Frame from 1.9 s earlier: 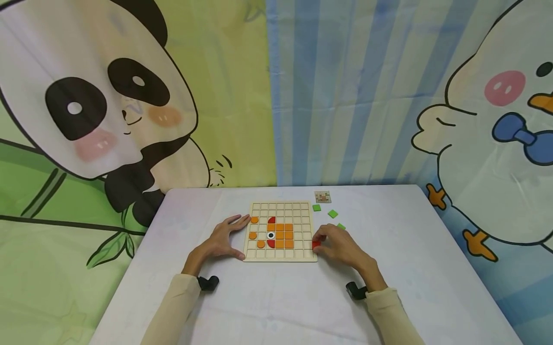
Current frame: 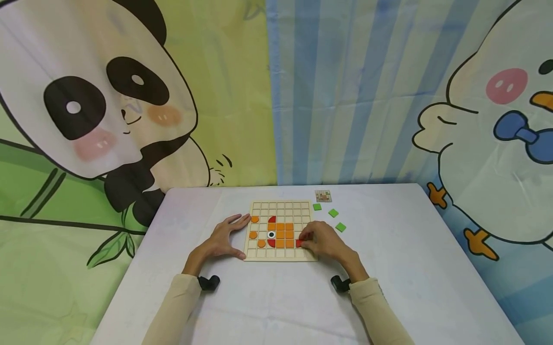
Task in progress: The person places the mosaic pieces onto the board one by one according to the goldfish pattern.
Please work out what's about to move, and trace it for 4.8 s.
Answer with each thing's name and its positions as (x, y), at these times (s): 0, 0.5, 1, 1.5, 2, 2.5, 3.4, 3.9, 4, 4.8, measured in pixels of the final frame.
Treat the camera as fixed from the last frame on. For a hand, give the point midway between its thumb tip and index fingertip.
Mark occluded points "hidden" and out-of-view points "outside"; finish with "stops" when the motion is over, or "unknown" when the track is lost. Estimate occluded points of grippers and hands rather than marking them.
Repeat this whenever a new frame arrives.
green square mosaic tile: (340, 227) (340, 227) (340, 227) (340, 227) (341, 227) (339, 227) (324, 219) (312, 219) stops
right hand: (298, 244) (297, 244) (309, 235) (331, 230) (342, 231) (339, 230) (323, 222) (311, 221) (309, 220) (306, 220)

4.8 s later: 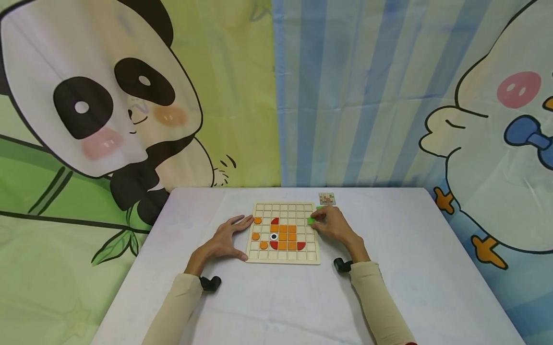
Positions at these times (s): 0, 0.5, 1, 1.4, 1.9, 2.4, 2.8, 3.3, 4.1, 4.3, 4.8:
green square mosaic tile: (337, 215) (337, 215) (337, 215) (337, 215) (337, 216) (335, 217) (331, 220) (319, 220) (302, 221) stops
right hand: (309, 222) (308, 222) (317, 219) (331, 216) (340, 216) (337, 219) (334, 222) (321, 222) (303, 221) stops

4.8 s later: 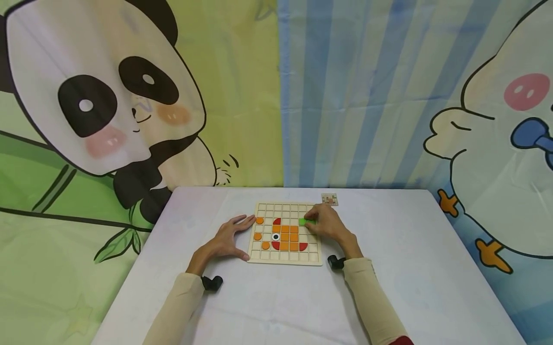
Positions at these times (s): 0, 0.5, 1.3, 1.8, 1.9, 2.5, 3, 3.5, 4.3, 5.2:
green square mosaic tile: (323, 210) (323, 210) (323, 211) (324, 213) (324, 213) (319, 212) (312, 213) (307, 214) (304, 215) (302, 214)
right hand: (303, 222) (320, 212) (324, 211) (325, 212) (325, 213) (320, 214) (312, 215) (306, 215) (304, 214) (301, 213)

